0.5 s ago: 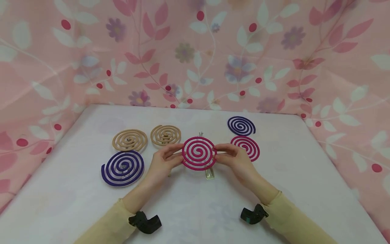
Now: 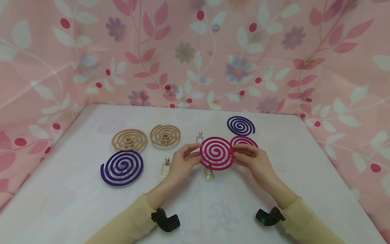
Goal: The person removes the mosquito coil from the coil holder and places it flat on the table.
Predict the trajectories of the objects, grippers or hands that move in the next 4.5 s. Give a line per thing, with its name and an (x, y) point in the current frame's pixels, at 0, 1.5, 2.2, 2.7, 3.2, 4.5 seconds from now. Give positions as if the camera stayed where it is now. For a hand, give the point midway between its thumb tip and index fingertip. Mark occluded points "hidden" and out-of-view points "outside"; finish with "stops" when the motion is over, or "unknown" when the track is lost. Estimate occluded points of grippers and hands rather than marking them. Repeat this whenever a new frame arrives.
pink mosquito coil: (217, 153) (251, 167) (252, 175) (253, 177) stops
left hand: (201, 151) (236, 162) (237, 166) stops
right hand: (234, 150) (264, 155) (262, 159) stops

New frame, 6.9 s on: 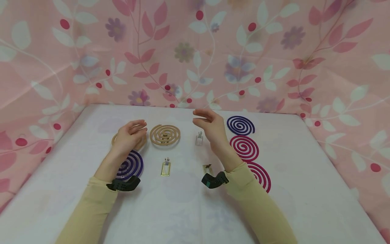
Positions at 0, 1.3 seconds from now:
right hand: (193, 115) (177, 133)

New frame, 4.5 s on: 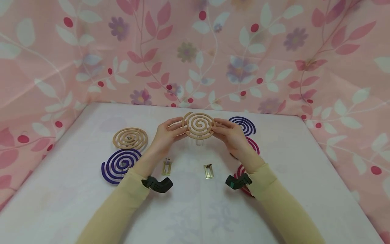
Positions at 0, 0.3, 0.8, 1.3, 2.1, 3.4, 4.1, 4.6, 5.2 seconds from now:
tan mosquito coil: (199, 126) (213, 123) (235, 121) (249, 121) (268, 123) (272, 133) stops
left hand: (182, 123) (198, 121) (221, 118) (236, 120) (252, 122) (259, 134) stops
right hand: (212, 123) (227, 121) (249, 120) (263, 120) (283, 122) (286, 130) (283, 130) stops

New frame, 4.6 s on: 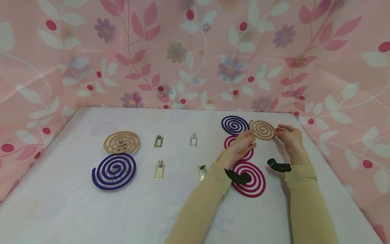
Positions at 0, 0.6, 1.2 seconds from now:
left hand: (253, 133) (253, 133) (239, 112)
right hand: (276, 129) (276, 128) (271, 106)

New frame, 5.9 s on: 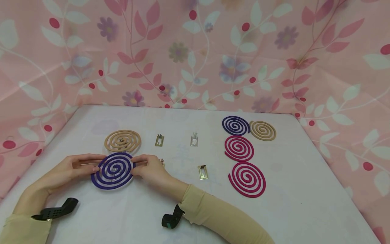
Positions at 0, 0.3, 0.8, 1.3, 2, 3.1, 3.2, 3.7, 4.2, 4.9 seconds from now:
purple mosquito coil: (113, 171) (113, 171) (112, 171) (112, 169) (118, 158) (167, 143) (171, 143) (185, 146) (203, 143) (220, 137)
left hand: (98, 164) (98, 164) (97, 163) (96, 162) (100, 152) (147, 142) (149, 142) (165, 145) (184, 142) (202, 135)
right hand: (128, 168) (127, 168) (127, 168) (127, 165) (134, 152) (183, 139) (186, 140) (201, 143) (220, 141) (236, 135)

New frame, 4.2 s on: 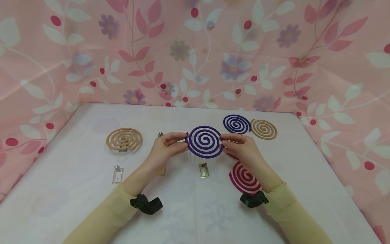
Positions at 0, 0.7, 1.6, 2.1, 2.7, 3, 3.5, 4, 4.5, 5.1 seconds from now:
purple mosquito coil: (205, 142) (221, 136) (256, 134) (262, 137) (263, 142) (267, 145) (271, 149) (273, 151) stops
left hand: (185, 140) (203, 134) (237, 130) (245, 135) (247, 141) (251, 144) (256, 148) (258, 150) (261, 152) (260, 154)
right hand: (221, 139) (238, 134) (270, 133) (279, 136) (279, 139) (282, 141) (285, 145) (285, 146) (287, 144) (286, 143)

